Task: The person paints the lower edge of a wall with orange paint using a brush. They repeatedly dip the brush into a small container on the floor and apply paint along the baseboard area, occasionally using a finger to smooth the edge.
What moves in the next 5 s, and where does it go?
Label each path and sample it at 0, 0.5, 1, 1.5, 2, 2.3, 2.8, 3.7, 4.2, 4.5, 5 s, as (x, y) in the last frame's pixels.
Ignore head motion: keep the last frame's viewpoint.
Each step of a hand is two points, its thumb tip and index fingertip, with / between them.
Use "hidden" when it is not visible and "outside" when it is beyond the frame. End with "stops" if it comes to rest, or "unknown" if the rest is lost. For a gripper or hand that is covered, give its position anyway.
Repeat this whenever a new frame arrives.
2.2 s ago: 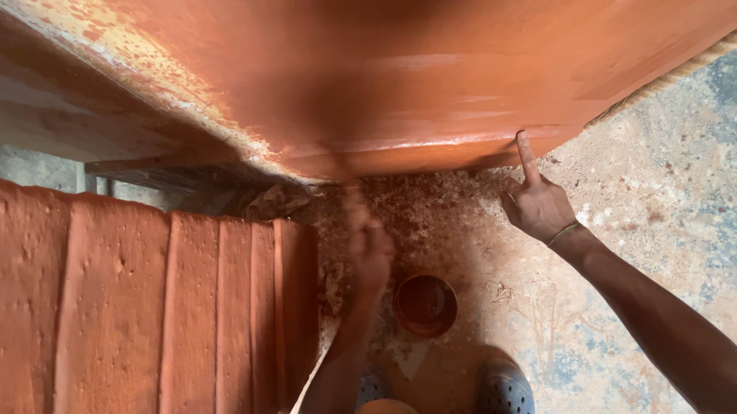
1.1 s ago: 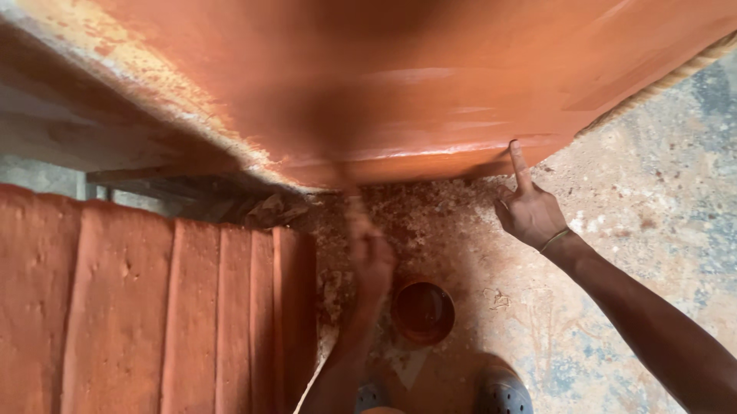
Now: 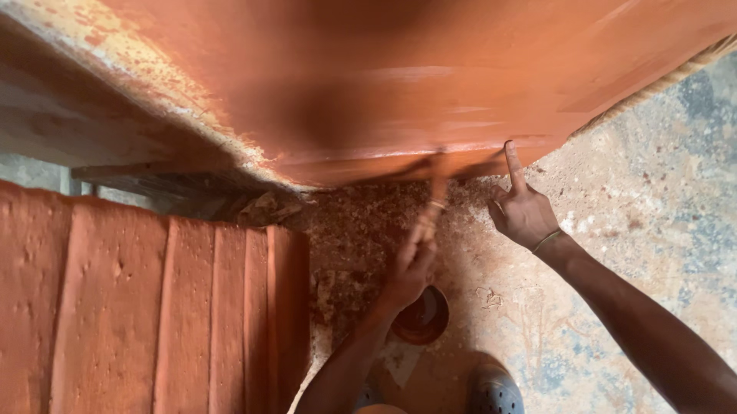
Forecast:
wide paintbrush: (436, 195) (280, 206) (411, 179) (345, 177) (301, 185) (258, 196) (294, 183) (326, 185) (348, 188) (277, 194) (415, 182)
left hand: (431, 244)/(428, 213) (326, 235)/(297, 216) (411, 229)/(409, 199) (381, 219)/(350, 185) (334, 230)/(305, 207) (297, 231)/(266, 219) (336, 216)/(308, 193) (358, 227)/(330, 198) (364, 237)/(345, 207) (322, 226)/(297, 201) (407, 237)/(404, 200)
right hand: (491, 199)/(500, 193) (490, 200)/(499, 196) (491, 200)/(497, 195) (490, 199)/(496, 192) (493, 200)/(496, 195) (490, 205)/(491, 202) (492, 209)/(495, 203) stops

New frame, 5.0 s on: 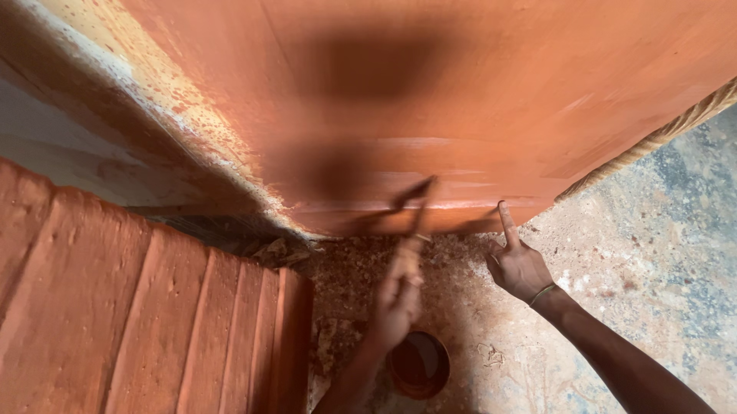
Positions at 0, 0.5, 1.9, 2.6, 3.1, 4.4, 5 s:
wide paintbrush: (417, 227) (354, 231) (391, 231) (447, 254) (301, 263) (456, 225) (454, 235)
left hand: (410, 278)/(406, 243) (377, 263)/(366, 244) (398, 273)/(387, 246) (432, 293)/(434, 272) (329, 289)/(325, 272) (389, 250)/(362, 213) (383, 241)/(365, 209)
right hand: (490, 251)/(494, 249) (489, 253)/(493, 249) (487, 250)/(492, 249) (486, 249)/(489, 243) (485, 249)/(492, 254) (463, 259)/(446, 241) (451, 282)/(444, 263)

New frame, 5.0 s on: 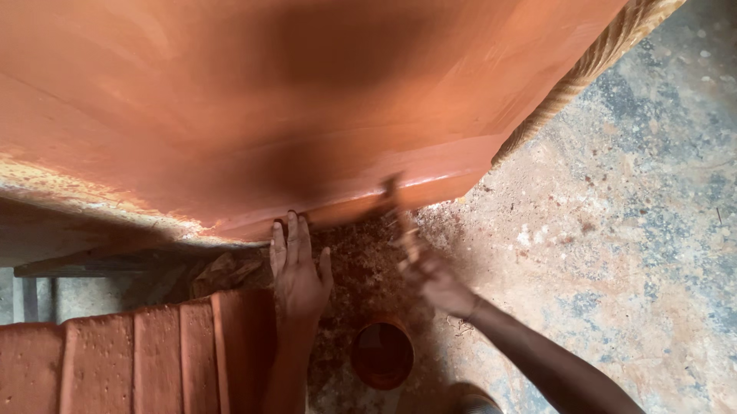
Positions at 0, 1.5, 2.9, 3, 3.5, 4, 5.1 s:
wide paintbrush: (403, 223) (584, 183) (226, 235) (290, 222) (521, 171) (381, 212) (516, 189)
right hand: (406, 275)/(398, 254) (562, 223)/(577, 195) (273, 298)/(239, 261) (316, 274)/(299, 225) (492, 223)/(512, 199) (408, 245)/(391, 219) (527, 245)/(523, 203)

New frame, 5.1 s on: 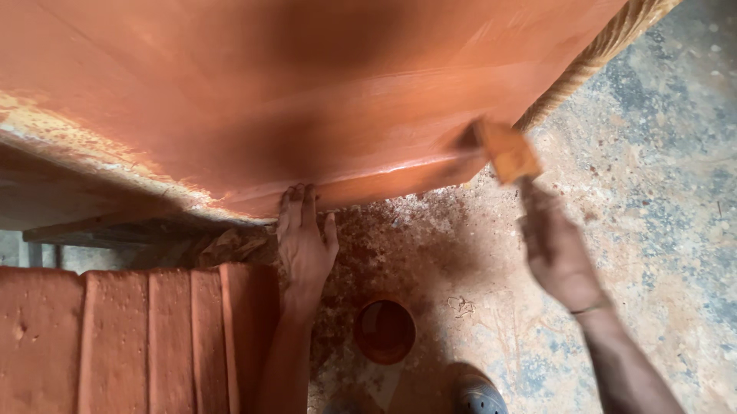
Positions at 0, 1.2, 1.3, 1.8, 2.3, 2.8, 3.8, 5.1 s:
wide paintbrush: (515, 164) (442, 160) (424, 189) (479, 131) (383, 214) (387, 150) (293, 212) (531, 190)
left hand: (327, 214)/(307, 185) (328, 216)/(310, 193) (328, 216)/(309, 192) (329, 214)/(310, 192) (325, 214)/(307, 190) (316, 210)/(294, 188) (269, 220)/(250, 195) (321, 226)/(287, 189)
right hand: (523, 218)/(521, 178) (457, 225)/(457, 184) (442, 234)/(436, 191) (480, 243)/(500, 177) (399, 257)/(384, 230) (403, 249)/(410, 196) (318, 260)/(302, 228) (520, 232)/(529, 207)

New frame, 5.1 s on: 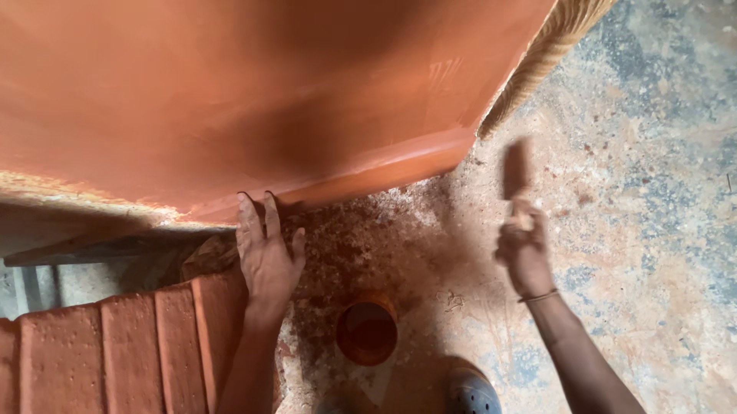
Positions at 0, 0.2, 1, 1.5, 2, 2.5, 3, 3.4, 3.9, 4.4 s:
wide paintbrush: (517, 184) (548, 189) (533, 183) (392, 219) (484, 180) (438, 208) (484, 169) (415, 217) (434, 167) (385, 223)
right hand: (507, 229)/(516, 202) (535, 226)/(545, 207) (521, 211)/(530, 201) (410, 254)/(412, 238) (484, 230)/(487, 204) (448, 238)/(444, 218) (482, 248)/(490, 221) (427, 253)/(425, 234) (446, 251)/(448, 215) (401, 256)/(394, 238)

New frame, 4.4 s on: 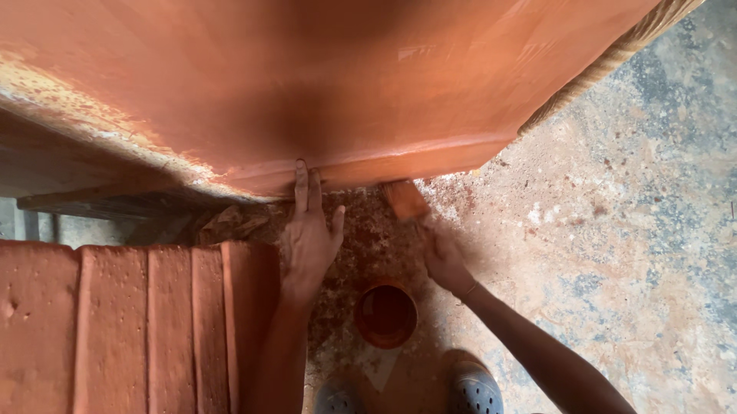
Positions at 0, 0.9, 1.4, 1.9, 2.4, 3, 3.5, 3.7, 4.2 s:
wide paintbrush: (409, 207) (407, 200) (381, 184) (431, 184) (466, 193) (409, 306) (402, 302) (399, 310) (431, 255)
right hand: (422, 241)/(416, 223) (420, 232)/(417, 204) (407, 236)/(402, 205) (444, 230)/(441, 208) (468, 233)/(473, 205) (456, 324)/(426, 304) (436, 325)/(418, 301) (441, 328)/(421, 310) (476, 287)/(452, 264)

